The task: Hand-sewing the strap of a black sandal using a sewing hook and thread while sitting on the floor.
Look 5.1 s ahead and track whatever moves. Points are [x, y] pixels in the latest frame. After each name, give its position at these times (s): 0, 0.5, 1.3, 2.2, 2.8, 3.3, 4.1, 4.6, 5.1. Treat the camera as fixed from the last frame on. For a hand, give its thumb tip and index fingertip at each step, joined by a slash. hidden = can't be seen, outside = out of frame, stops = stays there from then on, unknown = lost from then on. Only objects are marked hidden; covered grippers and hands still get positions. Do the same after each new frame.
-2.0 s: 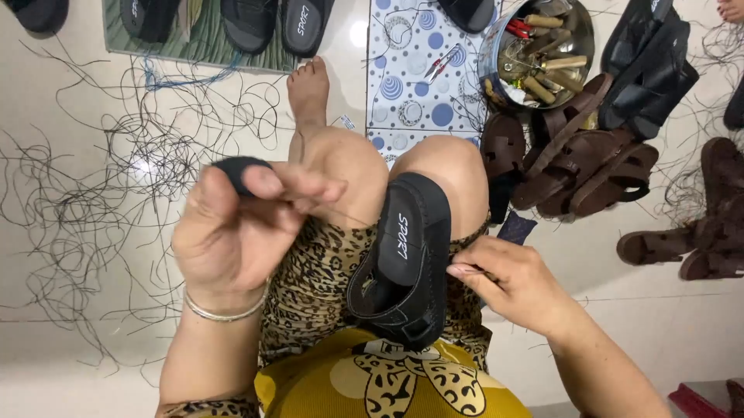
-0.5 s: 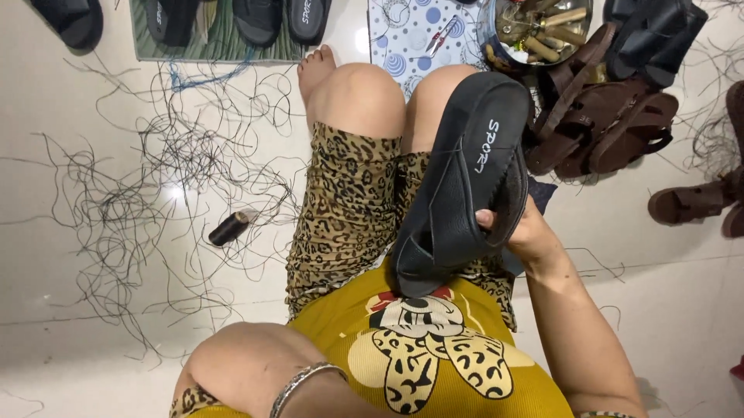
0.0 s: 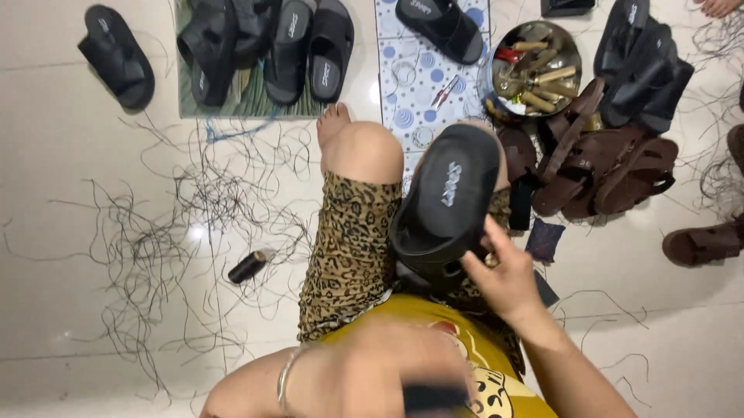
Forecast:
black SPORT sandal: [448, 207] [414, 217] [404, 204] [405, 208] [403, 202] [383, 214] [383, 214] [383, 214] [408, 225]
wooden-handled sewing hook: hidden [519, 233] [450, 206] [437, 201] [420, 203] [458, 219] [458, 219] [439, 219] [480, 204]
black sewing thread strand: hidden hidden hidden hidden hidden hidden [323, 209] [366, 212] [409, 214]
left hand: [443, 372]/[453, 341] [423, 247]/[399, 252] [419, 243]/[405, 255] [421, 257]/[410, 262] [420, 250]/[405, 256] [446, 288]/[452, 273] [234, 167]/[242, 164] [399, 246]/[401, 240] [404, 221]/[396, 219]
right hand: [464, 258]/[479, 220] [500, 245]/[513, 191] [480, 237]/[442, 208] [478, 220]/[450, 213] [463, 222]/[450, 207] [527, 283]/[533, 296] [517, 223]/[510, 197] [457, 229]/[452, 212] [539, 235]/[486, 210]

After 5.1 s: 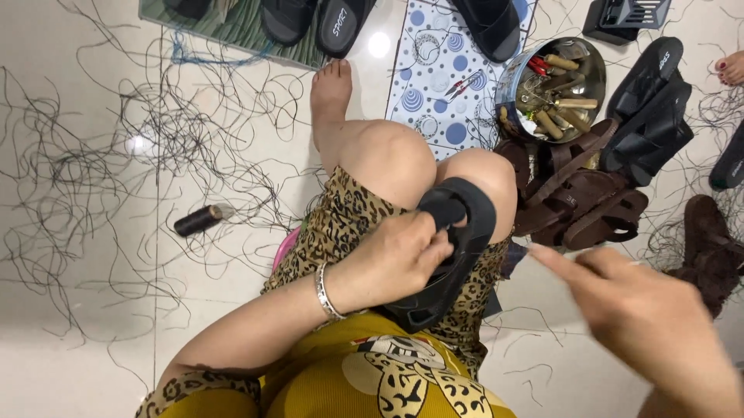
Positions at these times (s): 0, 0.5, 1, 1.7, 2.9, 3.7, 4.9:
black SPORT sandal: [448, 255] [442, 245] [438, 251] [437, 247] [437, 247] [427, 255] [451, 239]
wooden-handled sewing hook: [529, 247] [510, 296] [496, 302] hidden [498, 252] [505, 242] [501, 248]
black sewing thread strand: [440, 232] [495, 250] [473, 266] [510, 241] [313, 194] hidden hidden
left hand: [441, 246]/[432, 242] [442, 223]/[409, 245] [441, 216]/[419, 227] [392, 246]/[416, 243] [240, 135]/[225, 129] [452, 208]/[446, 214] [437, 251]/[439, 247]
right hand: [573, 290]/[526, 251] [509, 253]/[493, 250] [489, 281]/[467, 278] [594, 254]/[606, 223] [514, 276]/[493, 245] [511, 256]/[481, 235] [536, 266]/[522, 228]

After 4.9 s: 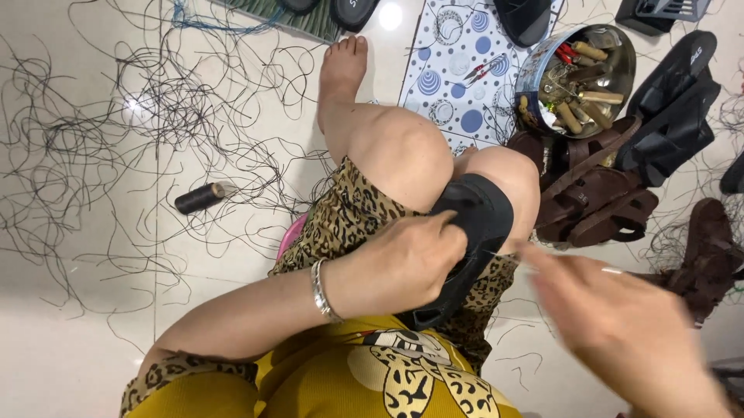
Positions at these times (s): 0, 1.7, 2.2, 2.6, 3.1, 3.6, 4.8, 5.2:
black SPORT sandal: [465, 244] [448, 260] [448, 260] [444, 263] [439, 266] [434, 266] [463, 257] [457, 269]
wooden-handled sewing hook: [517, 257] [521, 298] [544, 272] [518, 265] [525, 262] [493, 249] [543, 276] [541, 289]
black sewing thread strand: hidden [397, 201] [330, 185] hidden hidden hidden hidden [541, 262]
left hand: [449, 255]/[451, 252] [328, 82]/[360, 129] [216, 110]/[216, 115] [450, 228]/[451, 207] [466, 226]/[459, 226] [468, 226]/[455, 217] [451, 249]/[456, 243] [455, 236]/[470, 204]
right hand: [551, 276]/[541, 236] [543, 255]/[515, 284] [554, 290]/[546, 249] [522, 285]/[496, 255] [522, 274]/[501, 247] [501, 254]/[502, 250] [545, 296]/[539, 269] [510, 281]/[505, 269]

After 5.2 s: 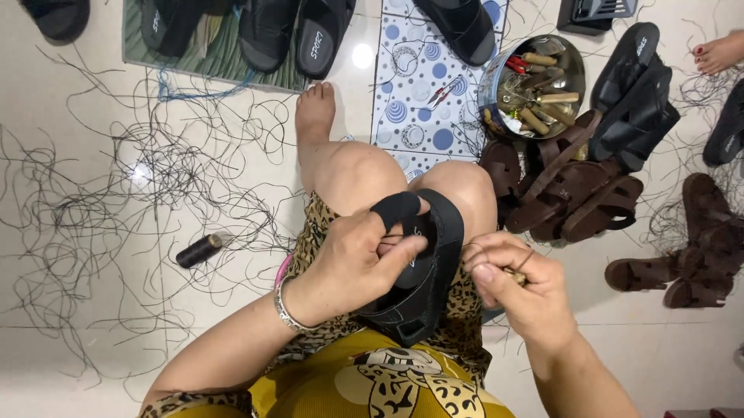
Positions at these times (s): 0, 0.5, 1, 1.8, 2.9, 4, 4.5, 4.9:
wooden-handled sewing hook: [511, 276] [490, 278] [472, 279] [531, 263] [464, 253] [538, 254] [499, 303] [488, 293]
black sewing thread strand: [500, 250] [472, 240] [381, 207] [359, 230] hidden hidden [494, 265] [489, 233]
left hand: [413, 237]/[419, 206] [410, 265]/[422, 240] [322, 196]/[363, 189] [267, 119]/[301, 210] [431, 236]/[417, 227] [428, 246]/[411, 247] [413, 236]/[416, 220] [388, 257]/[379, 252]
right hand: [482, 273]/[475, 263] [512, 234]/[512, 232] [467, 277]/[467, 255] [529, 272]/[521, 213] [476, 263]/[467, 252] [582, 277]/[543, 243] [489, 284]/[475, 286] [589, 208]/[594, 211]

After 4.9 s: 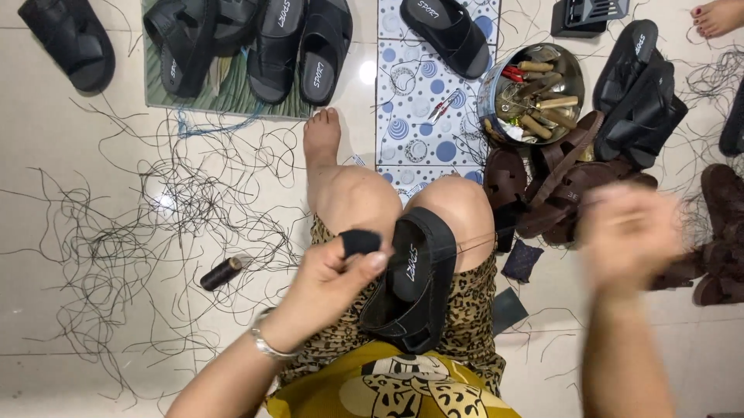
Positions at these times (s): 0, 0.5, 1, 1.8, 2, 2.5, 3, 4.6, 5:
black SPORT sandal: [412, 281] [412, 281] [412, 281] [406, 282] [406, 284] [399, 286] [425, 271] stops
wooden-handled sewing hook: [490, 298] [481, 288] [515, 289] [476, 266] [491, 269] [454, 263] [450, 259] hidden [501, 300]
black sewing thread strand: [488, 238] [378, 224] [465, 255] hidden hidden hidden hidden [480, 230] [359, 228]
left hand: [385, 267]/[377, 263] [292, 201]/[335, 202] [385, 232]/[365, 229] [414, 250]/[398, 244] [419, 248]/[412, 238] [421, 252]/[396, 244] [408, 297]/[421, 277] [359, 261]/[381, 258] [237, 148]/[279, 177]
right hand: [596, 205]/[600, 209] [471, 293]/[462, 277] [506, 250]/[486, 275] [488, 289]/[453, 262] [494, 292]/[456, 254] [458, 275]/[459, 256] [462, 268]/[463, 249] [550, 225]/[549, 205] [497, 261]/[483, 287]

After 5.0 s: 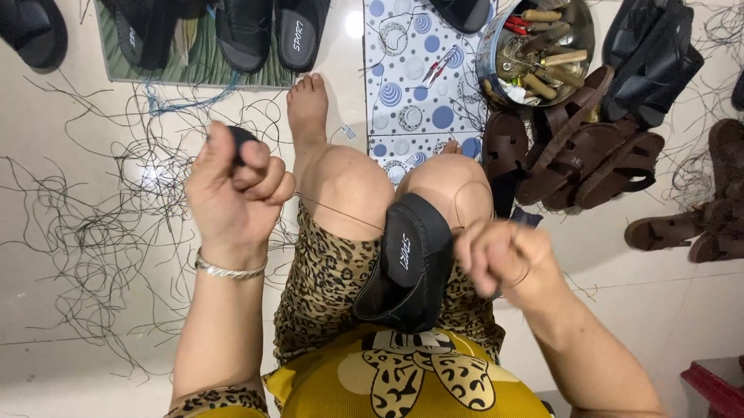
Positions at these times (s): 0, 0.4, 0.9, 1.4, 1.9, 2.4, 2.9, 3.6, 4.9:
black SPORT sandal: [405, 262] [405, 262] [405, 262] [439, 215] [455, 250] [454, 260] [445, 246] [427, 222] [425, 220]
wooden-handled sewing hook: [498, 284] [513, 284] [545, 261] [575, 291] [542, 262] [524, 260] [518, 253] [560, 199] [513, 216]
black sewing thread strand: [343, 212] [352, 195] [385, 147] hidden hidden hidden hidden hidden [311, 195]
left hand: [203, 127]/[253, 159] [433, 253]/[406, 243] [379, 152]/[361, 120] [385, 133]/[390, 67] [376, 304]/[376, 250] [405, 335]/[396, 276] [391, 336]/[376, 257] [338, 233]/[314, 193] [254, 197]/[236, 192]
right hand: [493, 244]/[479, 270] [470, 269]/[462, 258] [521, 246]/[513, 223] [573, 255]/[566, 235] [565, 217]/[543, 209] [546, 211]/[527, 207] [537, 204]/[521, 199] [541, 171]/[535, 152] [476, 215]/[496, 159]

